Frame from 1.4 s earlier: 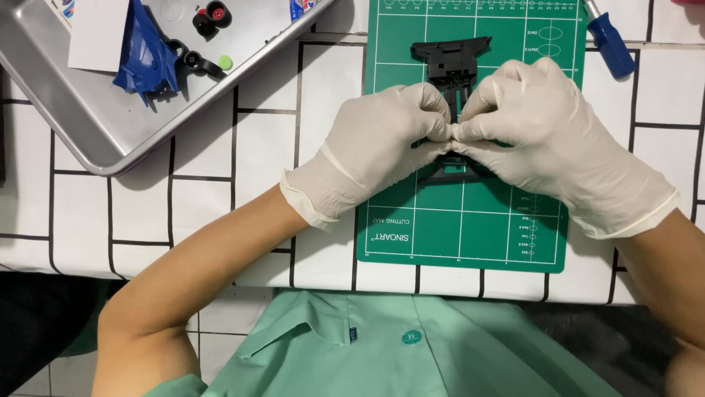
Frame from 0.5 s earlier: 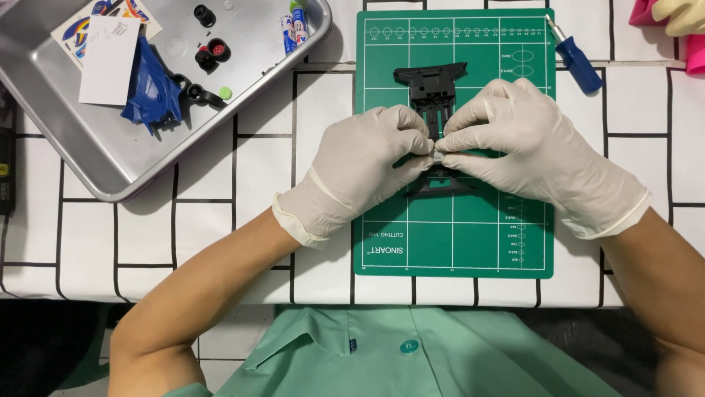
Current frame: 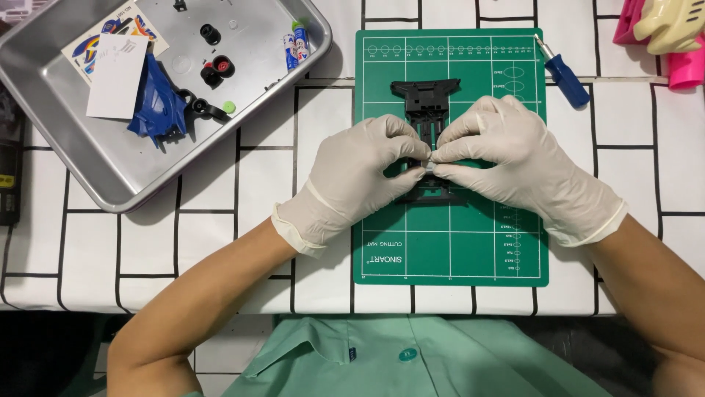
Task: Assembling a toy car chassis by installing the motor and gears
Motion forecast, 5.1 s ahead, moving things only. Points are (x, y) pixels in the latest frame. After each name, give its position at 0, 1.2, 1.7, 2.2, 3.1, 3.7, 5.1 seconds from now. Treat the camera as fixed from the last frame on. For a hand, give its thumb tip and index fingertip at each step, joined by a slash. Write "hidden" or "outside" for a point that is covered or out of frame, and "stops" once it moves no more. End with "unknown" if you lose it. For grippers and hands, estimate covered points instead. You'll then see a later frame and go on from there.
black toy car chassis: (427, 135) (427, 135) (427, 135) (427, 135) (430, 137) (431, 123) (434, 119)
small silver motor: (430, 167) (428, 163) (433, 166) (432, 166) (431, 167) (426, 158) (434, 152)
left hand: (422, 170)/(427, 157) (418, 173)/(416, 168) (429, 173)/(420, 163) (428, 168)/(419, 160) (421, 157)/(394, 150) (426, 164)/(398, 137) (432, 155)/(421, 136)
right hand: (431, 170)/(434, 165) (427, 167)/(438, 167) (443, 162)/(443, 158) (434, 171)/(439, 164) (434, 174)/(438, 166) (423, 154)/(436, 154) (432, 154)/(442, 162)

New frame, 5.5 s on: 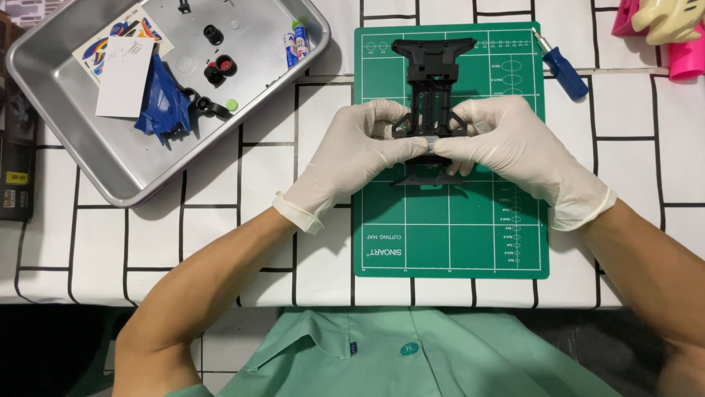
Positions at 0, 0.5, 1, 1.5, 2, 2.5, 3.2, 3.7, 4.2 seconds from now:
left hand: (428, 147)/(418, 129) (434, 145)/(418, 133) (430, 151)/(404, 119) (427, 147)/(401, 113) (428, 146)/(395, 146) (434, 146)/(399, 146) (440, 148)/(405, 145) stops
right hand: (429, 145)/(437, 153) (456, 128)/(451, 126) (455, 130)/(448, 118) stops

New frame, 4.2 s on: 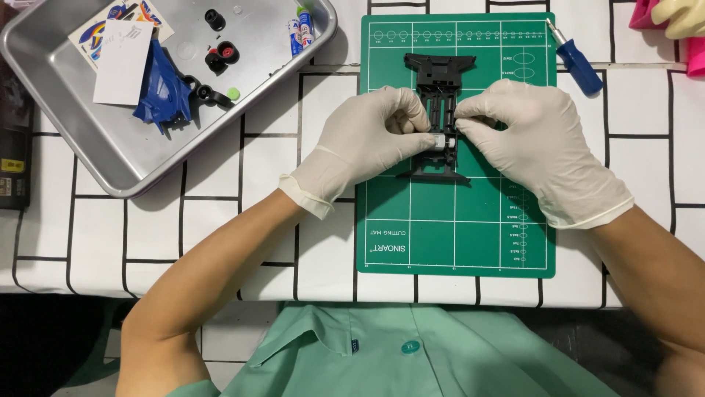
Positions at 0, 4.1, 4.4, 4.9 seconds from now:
left hand: (437, 144)/(417, 137) outside (455, 62)/(455, 60) (441, 48)/(447, 46)
right hand: (461, 121)/(456, 113) (477, 98)/(476, 91) (472, 112)/(483, 79) (476, 103)/(482, 81)

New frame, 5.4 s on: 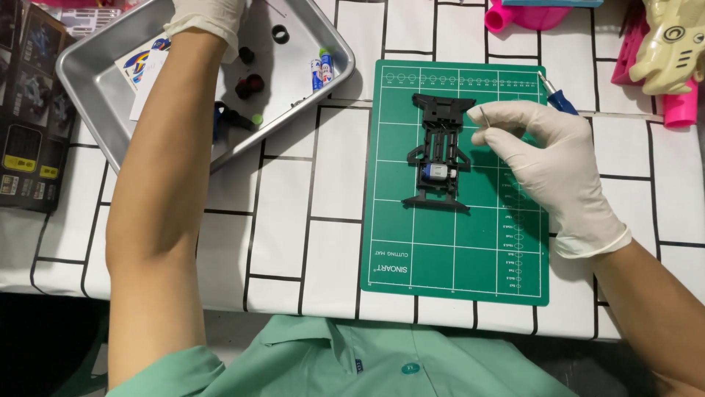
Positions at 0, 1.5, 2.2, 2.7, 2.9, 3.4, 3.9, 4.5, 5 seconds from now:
thin metal axle: (485, 118) (456, 150) (445, 148) (445, 148) (445, 148) (454, 158) (447, 157) hidden hidden
black wheel hub: hidden (435, 145) (435, 146) (437, 147) (436, 147) (441, 161) (439, 158) (441, 161) (439, 156)
left hand: (403, 60)/(412, 54) (444, 166)/(441, 132) (436, 161)/(437, 131) (436, 164)/(440, 132) (437, 164)/(440, 133) (446, 163)/(455, 167) (430, 160)/(441, 140) (448, 151)/(452, 167) (436, 170)/(442, 138)
right hand: (485, 130)/(476, 117) (465, 148)/(459, 143) (462, 151)/(455, 147) (463, 150)/(457, 145) (461, 151)/(458, 147) (464, 165)/(446, 175) (463, 159)/(456, 158) (461, 167)/(449, 168) (497, 155)/(458, 147)

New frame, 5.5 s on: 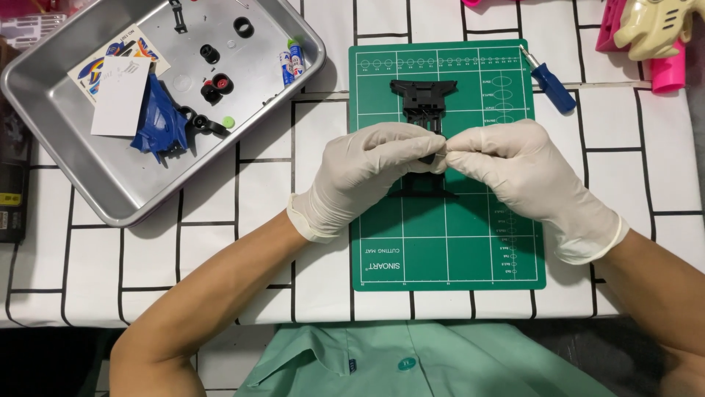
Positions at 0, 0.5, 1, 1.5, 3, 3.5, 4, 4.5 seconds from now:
left hand: (422, 162)/(439, 146) (424, 163)/(429, 132) (423, 164)/(438, 146) (429, 172)/(430, 139) (430, 177)/(430, 140) (430, 161)/(436, 126) (427, 155)/(444, 139) (435, 160)/(439, 133)
right hand: (449, 160)/(436, 163) (481, 144)/(443, 144) (448, 161)/(435, 166) (486, 147)/(443, 143) (476, 147)/(444, 147) (444, 147)/(434, 152) (444, 151)/(435, 159) (445, 145)/(437, 152)

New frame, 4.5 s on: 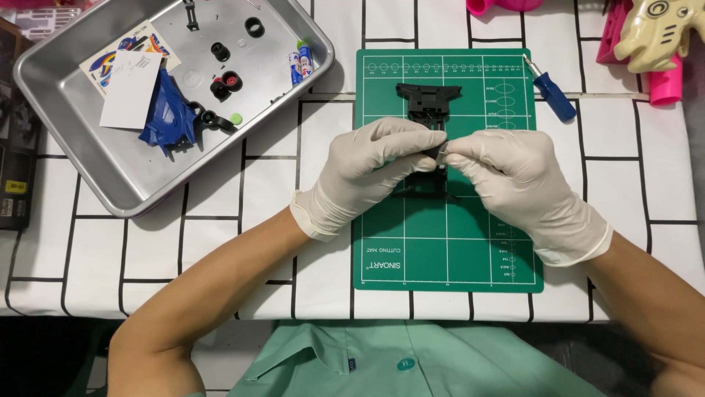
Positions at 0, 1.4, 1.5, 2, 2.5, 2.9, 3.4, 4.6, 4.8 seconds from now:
black wheel hub: (432, 151) (442, 145) (448, 137) (450, 133) (451, 131) (452, 130) (448, 139) (441, 155) (442, 155)
black rubber tire ring: (254, 26) (254, 26) (254, 26) (254, 26) (255, 26) (316, 63) (425, 129) (433, 155) (434, 156)
left hand: (438, 162)/(443, 135) (441, 164)/(444, 124) (426, 121)/(420, 94) (305, 24)/(269, 33) (308, 27)/(266, 57) (349, 66)/(342, 59) (424, 151)/(426, 104) (439, 172)/(440, 128) (440, 171)/(440, 130)
right hand: (448, 148)/(440, 154) (448, 147)/(455, 151) (452, 141)/(453, 137) (456, 137)/(458, 134) (457, 137)/(457, 132) (456, 137)/(456, 130) (451, 145)/(454, 139) (451, 150)/(446, 162) (452, 153)/(447, 164)

